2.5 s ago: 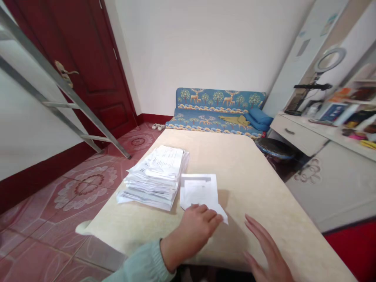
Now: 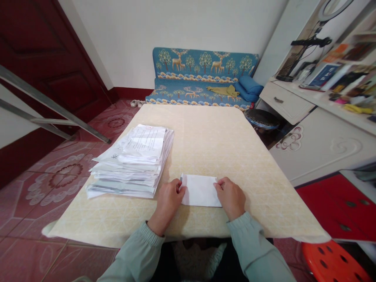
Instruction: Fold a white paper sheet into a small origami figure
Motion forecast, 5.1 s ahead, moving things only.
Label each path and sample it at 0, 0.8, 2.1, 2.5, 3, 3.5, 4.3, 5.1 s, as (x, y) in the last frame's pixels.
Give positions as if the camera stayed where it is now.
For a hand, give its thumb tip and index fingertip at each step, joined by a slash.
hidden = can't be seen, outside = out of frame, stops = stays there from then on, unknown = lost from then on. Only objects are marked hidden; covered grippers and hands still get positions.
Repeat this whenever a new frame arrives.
stack of printed papers: (134, 161) (134, 161) (134, 161) (134, 161) (134, 161) (134, 161) (134, 161) (133, 150)
left hand: (183, 187)/(181, 189) (182, 184)/(180, 189) (182, 183)/(180, 189) (180, 184)/(178, 183) (195, 189)/(193, 185) (194, 190)/(195, 183) (161, 189)/(163, 171) (131, 179)/(144, 171)
right hand: (217, 183)/(219, 186) (219, 181)/(219, 186) (218, 180)/(219, 186) (217, 181)/(220, 184) (217, 180)/(220, 184) (177, 202)/(189, 176) (193, 203)/(206, 180) unknown

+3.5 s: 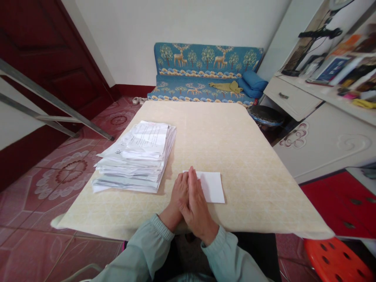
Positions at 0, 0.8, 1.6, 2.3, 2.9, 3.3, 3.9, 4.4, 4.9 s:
white paper sheet: (206, 187) (199, 186) (199, 186) (199, 186) (199, 185) (196, 181) (198, 186) (202, 187) (205, 187)
stack of printed papers: (138, 157) (138, 157) (136, 145) (137, 140) (140, 133) stops
left hand: (196, 185)/(198, 179) (164, 184)/(166, 167) (135, 175)/(147, 166) (130, 170)/(140, 165) (114, 155)/(124, 154) (214, 219)/(211, 181) (192, 203)/(194, 182) stops
right hand: (180, 197)/(193, 172) (196, 198)/(209, 175) unknown

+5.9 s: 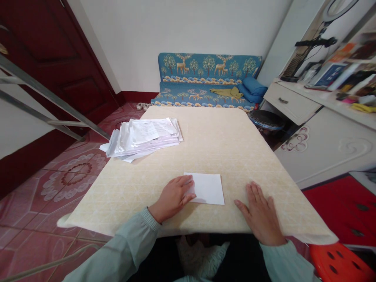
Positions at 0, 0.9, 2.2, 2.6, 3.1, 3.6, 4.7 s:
left hand: (195, 195)/(196, 183) (193, 175)/(192, 176) (195, 198)/(206, 198) (199, 193)/(197, 196) (199, 182)/(199, 184) (202, 182)/(200, 184) (204, 187)/(200, 192)
right hand: (237, 199)/(246, 186) (232, 206)/(233, 194) (218, 205)/(212, 200) (217, 193)/(218, 196) (221, 187)/(222, 191) (225, 186)/(224, 188) (225, 193)/(225, 198)

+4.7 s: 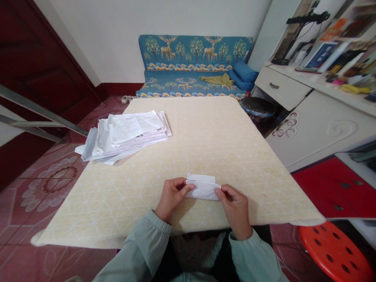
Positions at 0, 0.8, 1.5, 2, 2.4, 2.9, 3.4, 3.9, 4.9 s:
white paper sheet: (202, 187) (201, 189) (201, 188) (201, 188) (201, 189) (199, 220) (210, 245) (210, 248) (200, 259)
left hand: (195, 185)/(192, 190) (188, 180)/(188, 185) (187, 179)/(187, 182) (187, 178)/(188, 181) (191, 184)/(191, 183) (193, 197)/(189, 190) (198, 217)/(199, 209) (199, 223)/(203, 216) (197, 216)/(194, 219)
right hand: (217, 189)/(218, 194) (213, 183)/(214, 186) (215, 182)/(215, 185) (215, 182)/(215, 183) (217, 182)/(215, 180) (208, 199)/(204, 207) (208, 211)/(210, 220) (206, 217)/(207, 221) (201, 221)/(201, 221)

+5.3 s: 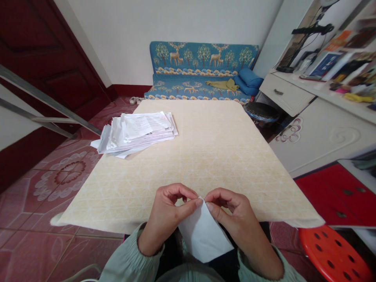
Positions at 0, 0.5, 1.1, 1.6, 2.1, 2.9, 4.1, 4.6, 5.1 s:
white paper sheet: (204, 233) (200, 228) (185, 210) (202, 217) (199, 228) (201, 202) (197, 184) (197, 184) (194, 182)
left hand: (201, 200)/(195, 201) (203, 204)/(187, 197) (175, 186)/(154, 191) (184, 193)/(166, 195) (199, 202)/(187, 197) (178, 181)/(179, 187) (190, 189)/(196, 175) stops
right hand: (206, 203)/(205, 206) (200, 210)/(202, 213) (219, 203)/(219, 207) (224, 197)/(222, 201) (201, 204)/(201, 210) (219, 182)/(219, 184) (208, 174)/(212, 171) (207, 175)/(202, 165) (183, 189)/(194, 169)

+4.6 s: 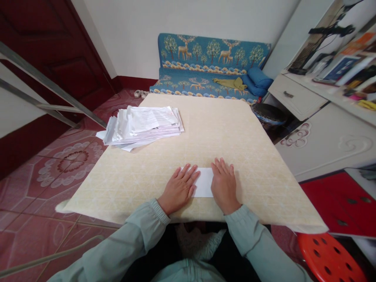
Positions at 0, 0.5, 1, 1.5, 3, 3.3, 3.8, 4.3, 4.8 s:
white paper sheet: (202, 182) (199, 180) (203, 180) (198, 182) (201, 191) (201, 181) stops
left hand: (195, 186)/(201, 173) (194, 186)/(200, 171) (194, 187)/(199, 172) (174, 177)/(178, 166) (183, 201)/(199, 198) (193, 183)/(189, 187) (190, 175)/(189, 181) stops
right hand: (212, 174)/(207, 163) (187, 186)/(200, 166) (189, 188)/(198, 166) (226, 179)/(225, 171) (220, 205)/(205, 196) (211, 183)/(211, 183) (211, 178)/(214, 177) (214, 177)/(215, 177) (213, 175)/(212, 176)

